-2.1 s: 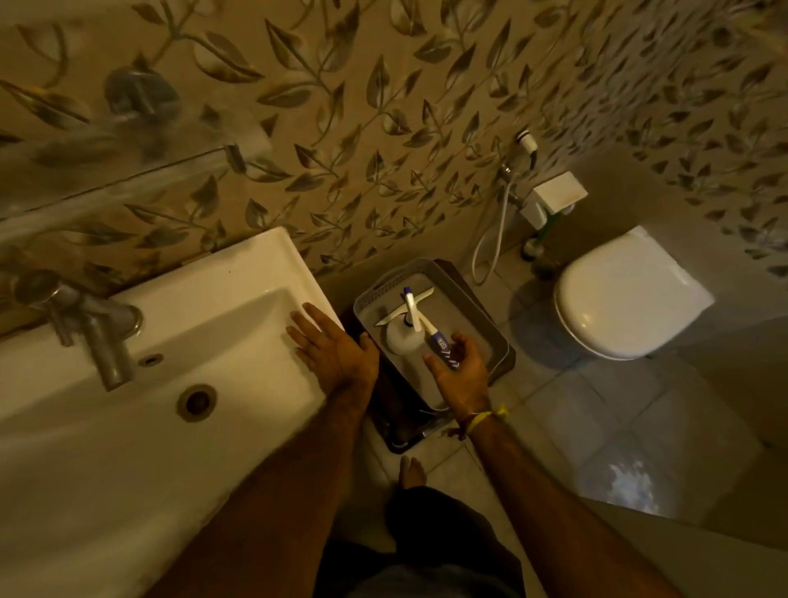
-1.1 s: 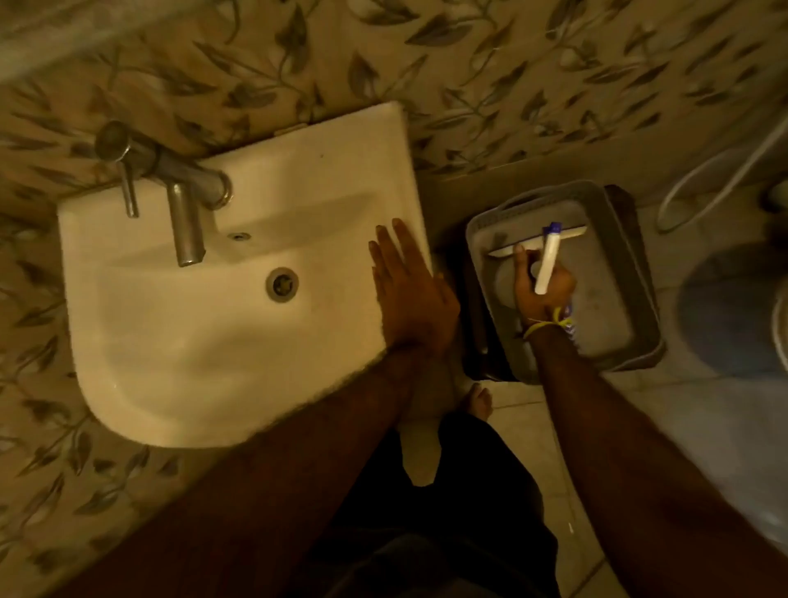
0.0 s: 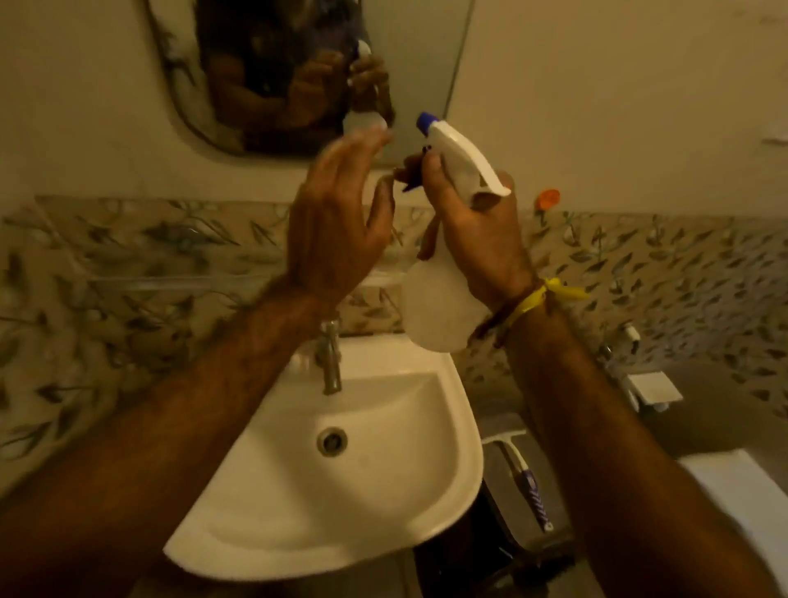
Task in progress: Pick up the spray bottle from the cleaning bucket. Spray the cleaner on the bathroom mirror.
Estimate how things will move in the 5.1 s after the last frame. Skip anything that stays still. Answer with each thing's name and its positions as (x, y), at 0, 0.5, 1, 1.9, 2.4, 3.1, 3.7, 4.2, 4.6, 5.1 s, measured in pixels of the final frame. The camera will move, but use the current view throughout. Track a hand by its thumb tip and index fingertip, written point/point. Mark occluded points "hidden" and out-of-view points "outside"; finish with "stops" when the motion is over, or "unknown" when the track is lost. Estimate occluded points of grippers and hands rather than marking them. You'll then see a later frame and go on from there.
white spray bottle with blue nozzle: (448, 259) outside outside outside outside outside (329, 62) (351, 154) (359, 211) (398, 57)
left hand: (385, 182)/(380, 136) outside outside outside outside outside outside (209, 6)/outside (227, 93)/outside outside
right hand: (429, 162)/(421, 157) outside outside outside outside outside outside (263, 95)/(278, 107) (279, 176)/(297, 176) outside

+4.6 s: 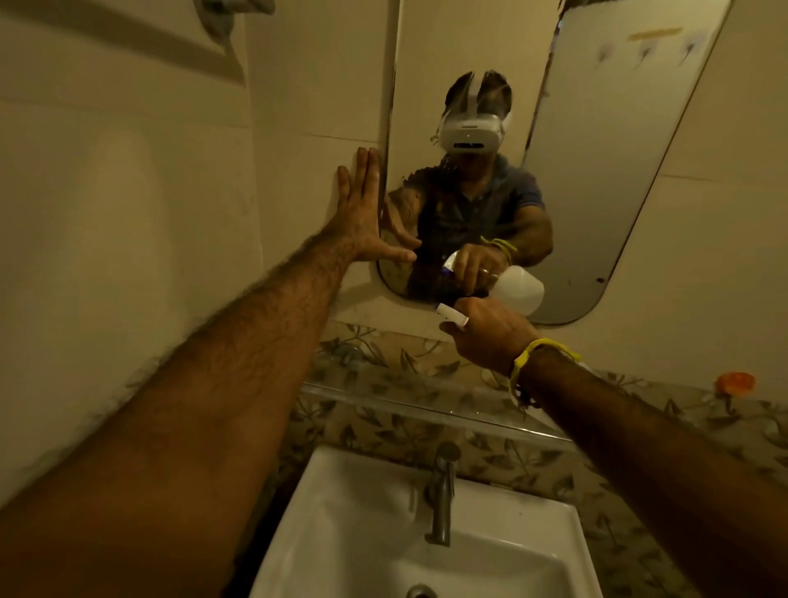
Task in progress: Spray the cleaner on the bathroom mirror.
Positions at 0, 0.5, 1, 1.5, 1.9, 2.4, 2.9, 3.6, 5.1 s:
white spray bottle with blue nozzle: (502, 360) (568, 247) (635, 89) (592, 269) (585, 358) (671, 270) (751, 82) (658, 215) (529, 398)
left hand: (416, 260)/(367, 158) (464, 144)/(392, 45) (452, 170)/(412, 40) (453, 177)/(413, 47) (464, 192)/(432, 90) (477, 205)/(433, 78) (511, 147)/outside (512, 155)/outside (451, 241)/(391, 147)
right hand: (440, 324)/(454, 324) (499, 176)/(503, 163) outside (541, 187)/(548, 171) (513, 321)/(524, 317) (618, 187)/(618, 191) outside (619, 106)/(619, 119) (491, 317)/(495, 327)

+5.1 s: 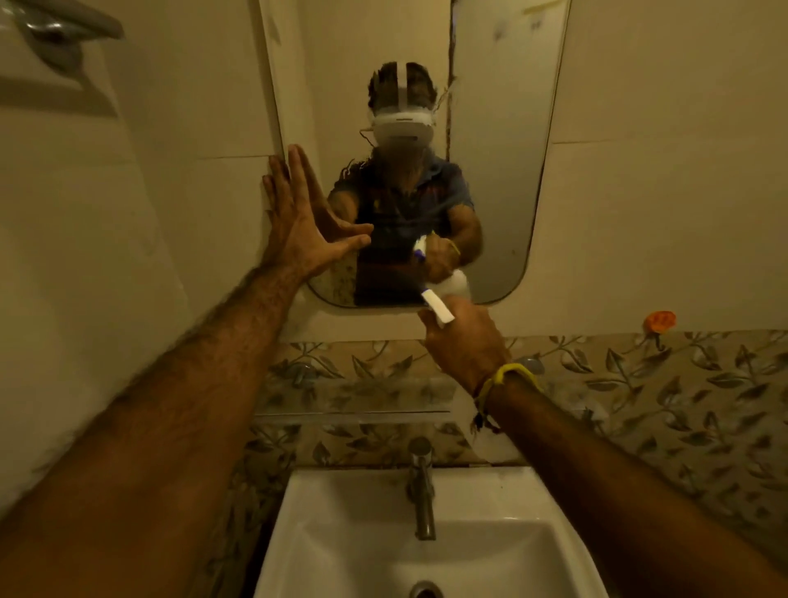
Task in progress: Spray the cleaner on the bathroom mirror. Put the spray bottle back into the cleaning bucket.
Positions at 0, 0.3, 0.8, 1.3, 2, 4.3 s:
white spray bottle with blue nozzle: (473, 380) (413, 347) (470, 309) (564, 469) outside outside
white squeegee with purple patterned handle: hidden hidden hidden hidden outside (766, 593)
left hand: (371, 242)/(289, 157) (333, 238)/(276, 172) (340, 241)/(303, 174) (501, 427)/(478, 371) outside/(589, 555) outside/(607, 587)
right hand: (423, 309)/(429, 318) (362, 280)/(373, 282) (433, 217)/(441, 215) (553, 374)/(548, 378) outside (769, 595)/outside

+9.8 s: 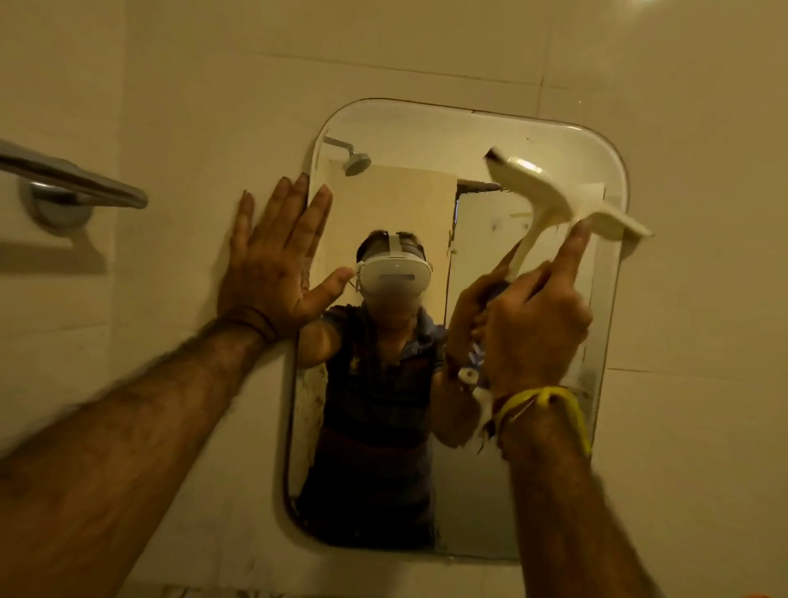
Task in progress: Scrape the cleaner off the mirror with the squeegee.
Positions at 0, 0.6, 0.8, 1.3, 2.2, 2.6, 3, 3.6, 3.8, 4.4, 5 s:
white squeegee with purple patterned handle: (554, 237) (431, 243) (410, 217) (370, 202) (457, 256) (550, 282) (538, 318) (482, 280) (414, 325) (365, 253) (433, 336)
left hand: (348, 263)/(318, 187) (333, 252)/(311, 185) (324, 244)/(295, 179) (322, 246)/(280, 178) (352, 271)/(317, 192) (363, 297)/(323, 214) (364, 296)/(321, 211) (356, 292)/(317, 214) (341, 281)/(307, 211) (335, 282)/(285, 212) (350, 320)/(315, 249)
right hand: (546, 261)/(603, 222) (397, 291)/(447, 240) (398, 257)/(434, 202) (376, 236)/(388, 170) (453, 291)/(481, 231) (547, 310)/(593, 261) (528, 340)/(579, 304) (471, 306)/(522, 265) (407, 374)/(435, 321) (369, 300)/(381, 241) (435, 386)/(452, 333)

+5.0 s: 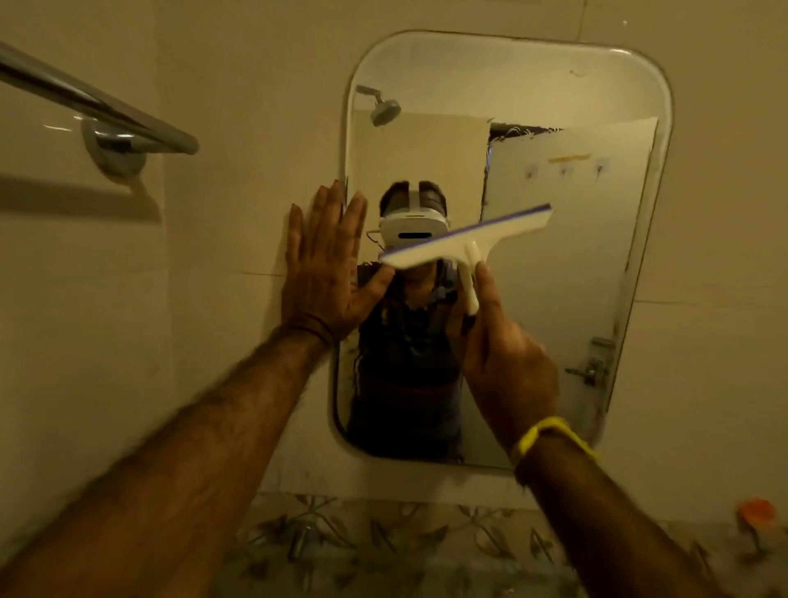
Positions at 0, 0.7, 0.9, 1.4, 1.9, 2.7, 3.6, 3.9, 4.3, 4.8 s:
white squeegee with purple patterned handle: (469, 271) (578, 270) (577, 281) (557, 254) (420, 273) (390, 223) (512, 297) (560, 285) (591, 285) (556, 356)
left hand: (388, 259)/(353, 191) (395, 271)/(356, 199) (396, 272)/(354, 199) (389, 268)/(353, 197) (374, 262)/(326, 192) (382, 273)/(319, 204) (411, 315)/(359, 218) (411, 315)/(364, 218) (412, 317)/(361, 220) (404, 332)/(346, 226)
right hand: (470, 317)/(487, 267) (572, 294)/(620, 258) (576, 304)/(626, 270) (547, 273)/(597, 241) (422, 323)/(432, 270) (395, 270)/(398, 210) (507, 330)/(540, 282) (562, 305)/(603, 272) (599, 297)/(643, 272) (540, 382)/(585, 352)

